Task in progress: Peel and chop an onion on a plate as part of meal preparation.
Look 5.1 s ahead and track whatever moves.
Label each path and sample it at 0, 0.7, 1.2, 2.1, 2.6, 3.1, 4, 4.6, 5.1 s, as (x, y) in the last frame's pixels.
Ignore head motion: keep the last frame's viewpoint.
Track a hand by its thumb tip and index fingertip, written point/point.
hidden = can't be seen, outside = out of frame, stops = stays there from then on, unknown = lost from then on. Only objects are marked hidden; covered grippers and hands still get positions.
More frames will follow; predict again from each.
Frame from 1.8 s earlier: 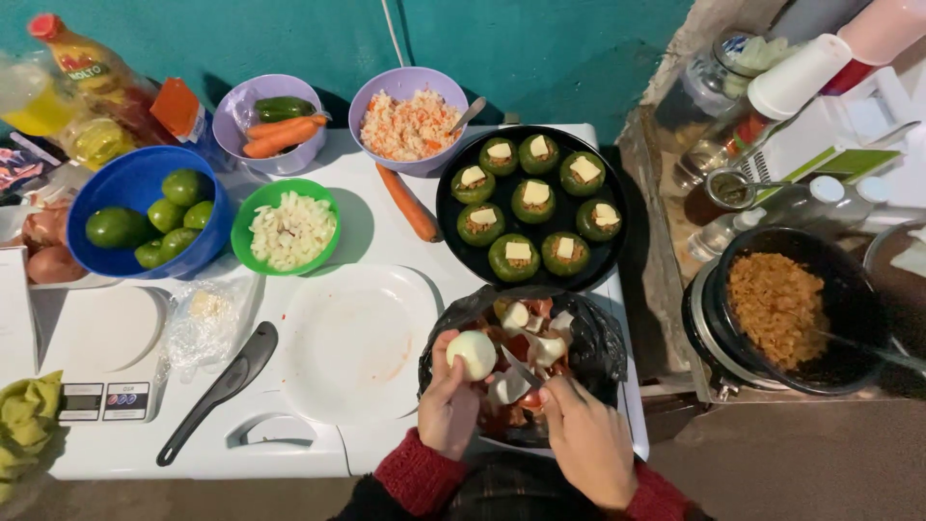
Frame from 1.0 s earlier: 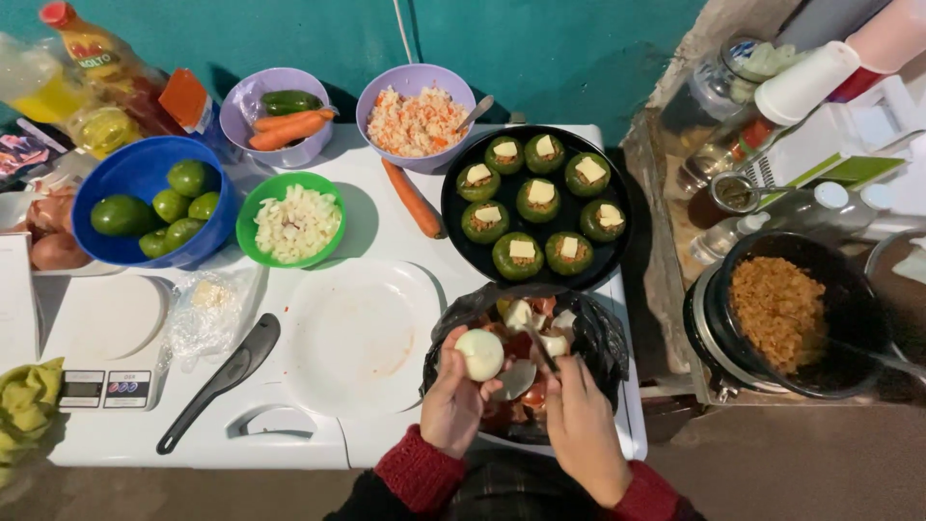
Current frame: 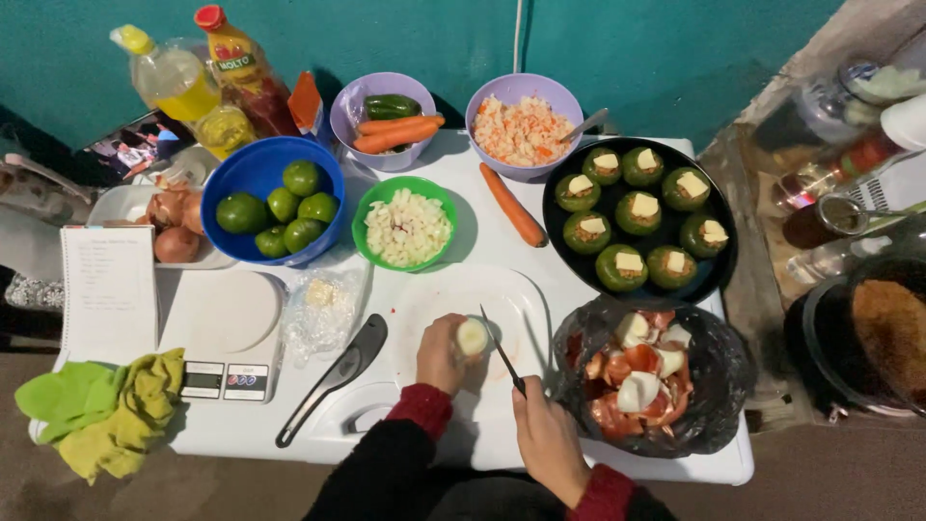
small black-handled knife: (505, 360) (479, 336) (471, 326) (478, 340) (471, 332) (479, 352) (469, 352) (475, 365) (461, 343)
peeled white onion: (472, 337) (465, 324) (473, 319) (462, 325) stops
left hand: (478, 356)/(461, 319) (467, 337)/(452, 310) (470, 334)/(467, 303) (468, 342)/(453, 307) (459, 345)/(450, 313) (455, 343)/(448, 313) (455, 346)/(444, 319) (450, 349)/(441, 320) (456, 353)/(438, 316)
right hand: (516, 394)/(522, 390) (485, 363)/(500, 352) (487, 364)/(492, 358) (486, 365)/(499, 362) (478, 358)/(490, 352) (486, 380)/(501, 380) (474, 378)/(488, 379) (481, 397)/(502, 392) (467, 373)/(484, 369)

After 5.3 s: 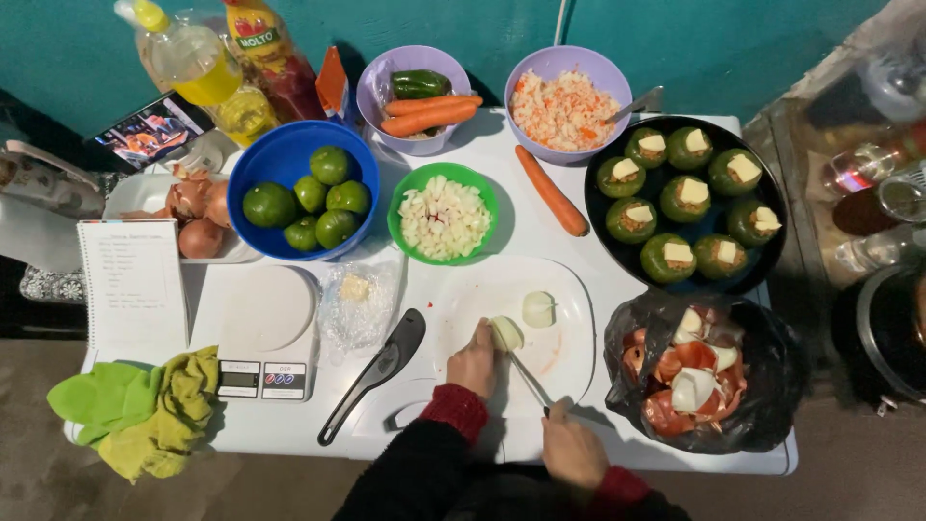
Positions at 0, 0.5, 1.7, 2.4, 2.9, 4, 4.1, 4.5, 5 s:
small black-handled knife: (531, 386) (508, 351) (512, 371) (512, 370) (502, 364) (535, 389) (543, 391) (562, 387) (556, 367)
left hand: (494, 351)/(481, 318) (490, 352)/(477, 322) (489, 357)/(495, 343) (494, 363)/(501, 351) (490, 359)/(501, 349) (487, 352)/(501, 349) (486, 352)/(501, 348) (485, 347)/(498, 339) (502, 332)/(520, 318)
right hand: (543, 420)/(566, 403) (516, 384)/(534, 371) (520, 394)/(535, 380) (538, 400)/(541, 389) (518, 390)/(522, 376) (571, 428)/(574, 398) (573, 427)/(583, 406) (575, 422)/(590, 410) (565, 401)/(575, 395)

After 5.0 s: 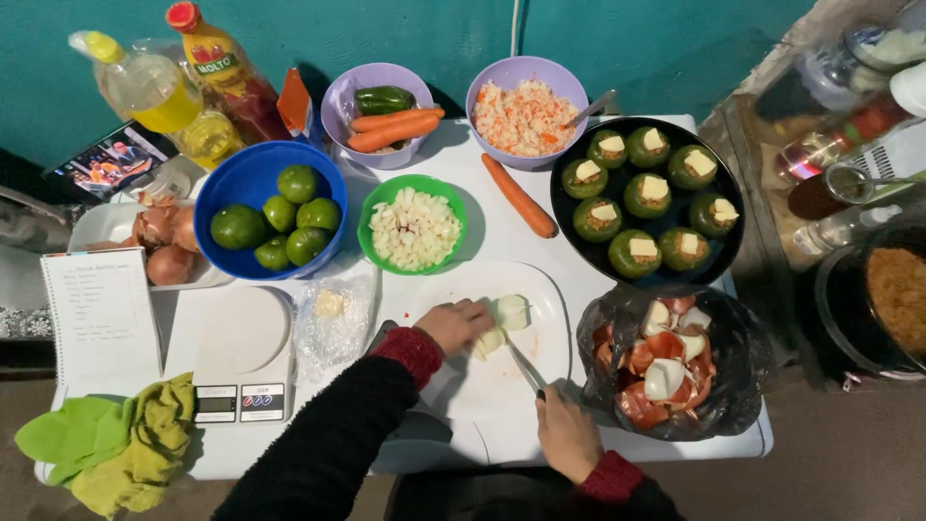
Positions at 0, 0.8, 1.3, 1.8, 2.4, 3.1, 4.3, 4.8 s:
small black-handled knife: (527, 370) (515, 357) (502, 343) (492, 340) (487, 350) (489, 355) (481, 366) (457, 335)
peeled white onion: (486, 339) (479, 336) (478, 331) (474, 330) (468, 332) stops
left hand: (472, 339)/(488, 325) (481, 357)/(471, 320) (470, 352)/(468, 315) (476, 349)/(464, 320) (472, 351)/(459, 325) (472, 348)/(454, 327) (465, 355)/(448, 332) (458, 351)/(450, 340)
right hand: (537, 403)/(547, 397) (522, 383)/(522, 347) (519, 384)/(509, 349) (511, 378)/(502, 345) (508, 392)/(496, 355) (515, 402)/(501, 362) (486, 389)/(499, 382) (487, 383)/(489, 356)

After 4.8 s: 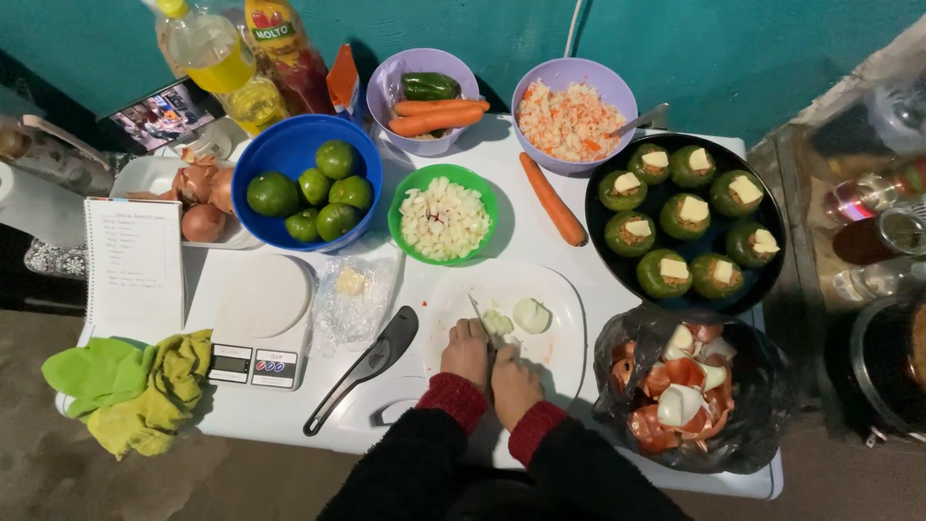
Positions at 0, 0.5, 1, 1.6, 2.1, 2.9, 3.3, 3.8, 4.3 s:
small black-handled knife: (485, 327) (511, 364) (501, 360) (502, 357) (505, 359) (498, 353) (493, 344) (495, 356) (512, 361)
right hand: (508, 379)/(514, 353) (520, 397)/(534, 393) (511, 387)/(521, 393) (510, 389)/(521, 391) (514, 392)/(526, 393) (511, 384)/(518, 371) (506, 379)/(519, 362) (507, 382)/(518, 387) (521, 391)/(534, 394)

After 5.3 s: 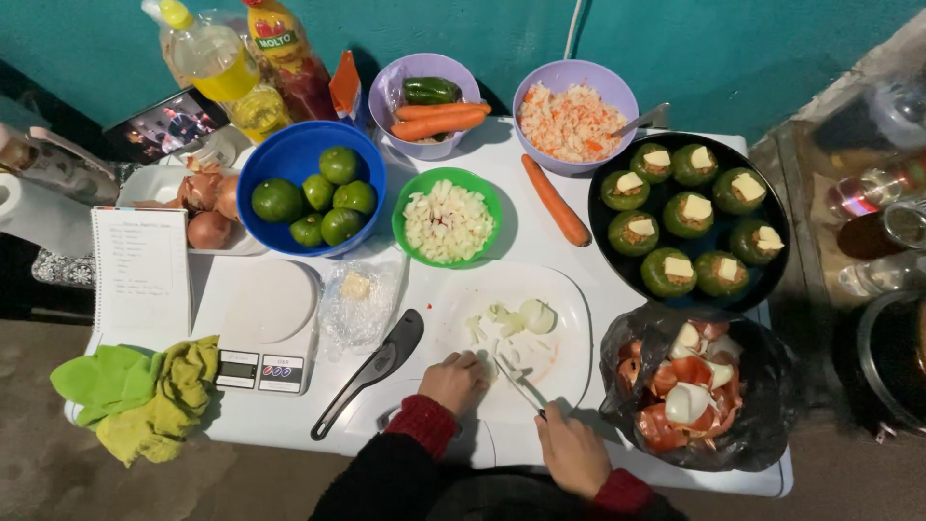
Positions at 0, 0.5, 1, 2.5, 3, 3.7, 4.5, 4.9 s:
small black-handled knife: (522, 391) (523, 397) (510, 392) (506, 392) (513, 386) (508, 392) (521, 399) (543, 360)
peeled white onion: (495, 340) (496, 340) (498, 343) (499, 344) (504, 342) (503, 340) (502, 341) (516, 322)
left hand: (480, 382)/(477, 371) (481, 378)/(478, 374) (481, 380)/(477, 379) (480, 375)/(475, 377) (488, 383)/(471, 374) (480, 381)/(476, 381) (483, 365)/(475, 369) (466, 350)/(471, 326)
right hand: (537, 421)/(550, 418) (541, 426)/(559, 413) (524, 421)/(539, 419) (517, 418)/(534, 416) (527, 417)/(543, 411) (524, 420)/(540, 420) (539, 429)/(557, 427) (557, 381)/(571, 384)

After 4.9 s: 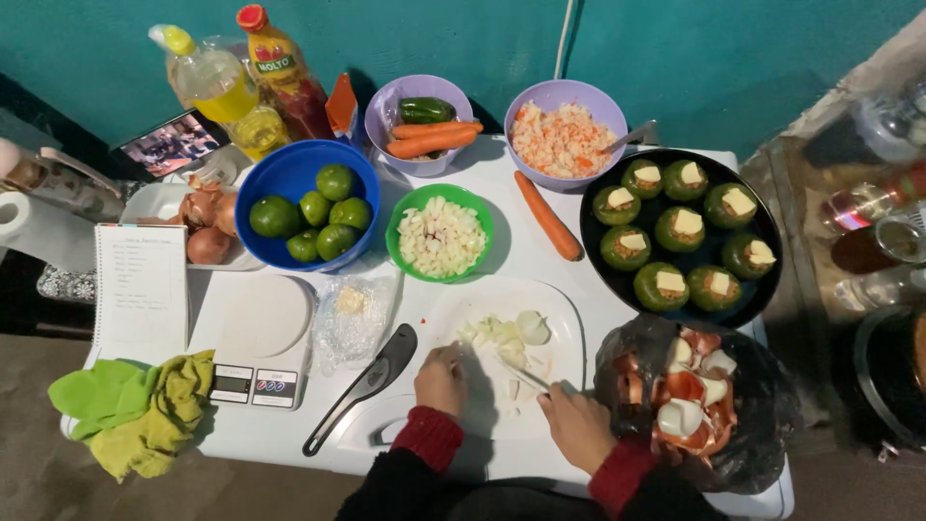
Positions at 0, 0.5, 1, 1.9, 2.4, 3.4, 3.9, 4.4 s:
small black-handled knife: (528, 378) (527, 410) (521, 408) (485, 352) (488, 365) (534, 413) (531, 373) (507, 379)
peeled white onion half: (532, 327) (528, 332) (526, 330) (436, 380) (427, 377) (460, 379) (482, 376) (482, 372)
left hand: (453, 368)/(458, 345) (518, 361)/(514, 314) (542, 343)/(529, 307) (450, 387)/(435, 360) (439, 386)/(418, 355) (478, 395)/(458, 361) (496, 395)/(477, 355) (489, 386)/(474, 366)
right hand: (542, 399)/(557, 403) (552, 428)/(546, 417) (549, 420)/(535, 410) (503, 382)/(496, 369) (508, 401)/(501, 375) (568, 424)/(546, 414) (550, 412)/(548, 394) (515, 405)/(529, 393)

